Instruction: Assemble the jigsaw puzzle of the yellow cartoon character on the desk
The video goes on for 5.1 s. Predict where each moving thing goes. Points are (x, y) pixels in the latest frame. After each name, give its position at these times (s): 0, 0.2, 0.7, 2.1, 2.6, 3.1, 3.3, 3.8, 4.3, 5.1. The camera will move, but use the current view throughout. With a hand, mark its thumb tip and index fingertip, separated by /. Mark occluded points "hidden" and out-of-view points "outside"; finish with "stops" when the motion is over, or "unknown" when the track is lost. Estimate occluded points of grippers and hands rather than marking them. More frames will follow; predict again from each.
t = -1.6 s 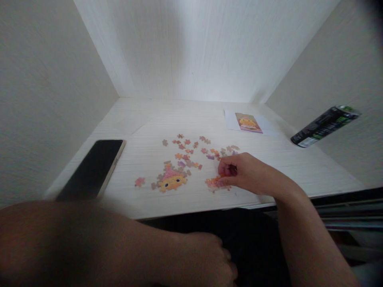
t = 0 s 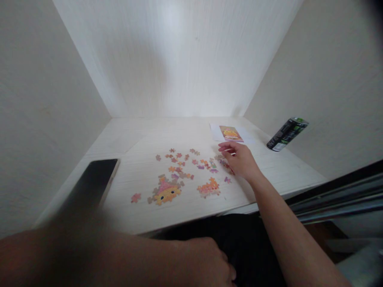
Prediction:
small pinkish puzzle piece: hidden (233, 140) (240, 139) (232, 164) hidden hidden hidden hidden hidden hidden
small orange-brown puzzle piece: hidden hidden hidden hidden hidden (176, 151) (183, 151) (220, 181) (221, 189) (219, 193)
right hand: (224, 152)/(219, 147) (233, 142)/(234, 133) (239, 139)/(241, 135) (235, 166)/(233, 167) (192, 151)/(190, 149) (178, 151)/(170, 149) (189, 151)/(183, 154) (221, 184)/(219, 176) (223, 193)/(221, 184) (222, 199)/(219, 194)

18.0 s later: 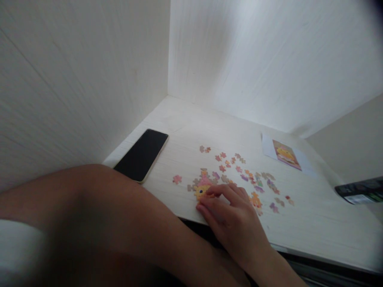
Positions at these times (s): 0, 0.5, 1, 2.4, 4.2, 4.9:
right hand: (204, 206)/(200, 205) (203, 210)/(198, 207) (230, 187)/(225, 181) (217, 197)/(210, 189) (208, 225)/(203, 205) (207, 224)/(204, 201)

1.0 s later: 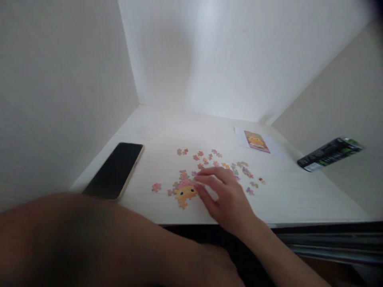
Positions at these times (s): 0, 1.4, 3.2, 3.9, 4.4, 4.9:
assembled orange and pink puzzle section: (231, 192) (231, 192) (231, 192) (231, 192) (230, 194) (224, 199)
left hand: outside/(226, 285) outside unknown
right hand: (204, 184)/(199, 179) (195, 196)/(187, 190) (189, 226)/(184, 207) (189, 224)/(184, 203) (227, 206)/(231, 191) (223, 205)/(222, 197)

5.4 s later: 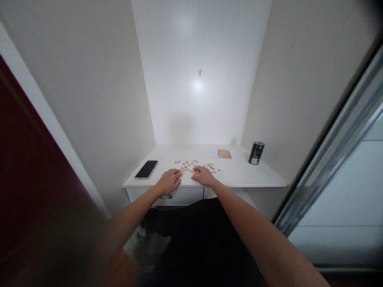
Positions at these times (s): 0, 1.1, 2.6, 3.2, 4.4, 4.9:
assembled puzzle section with yellow face: (181, 173) (186, 178) (187, 179) (187, 179) (188, 176) (189, 175)
left hand: (182, 181)/(183, 175) (185, 177)/(188, 175) (185, 178)/(189, 174) (186, 179)/(189, 175) (189, 186)/(192, 176) (189, 188)/(194, 173)

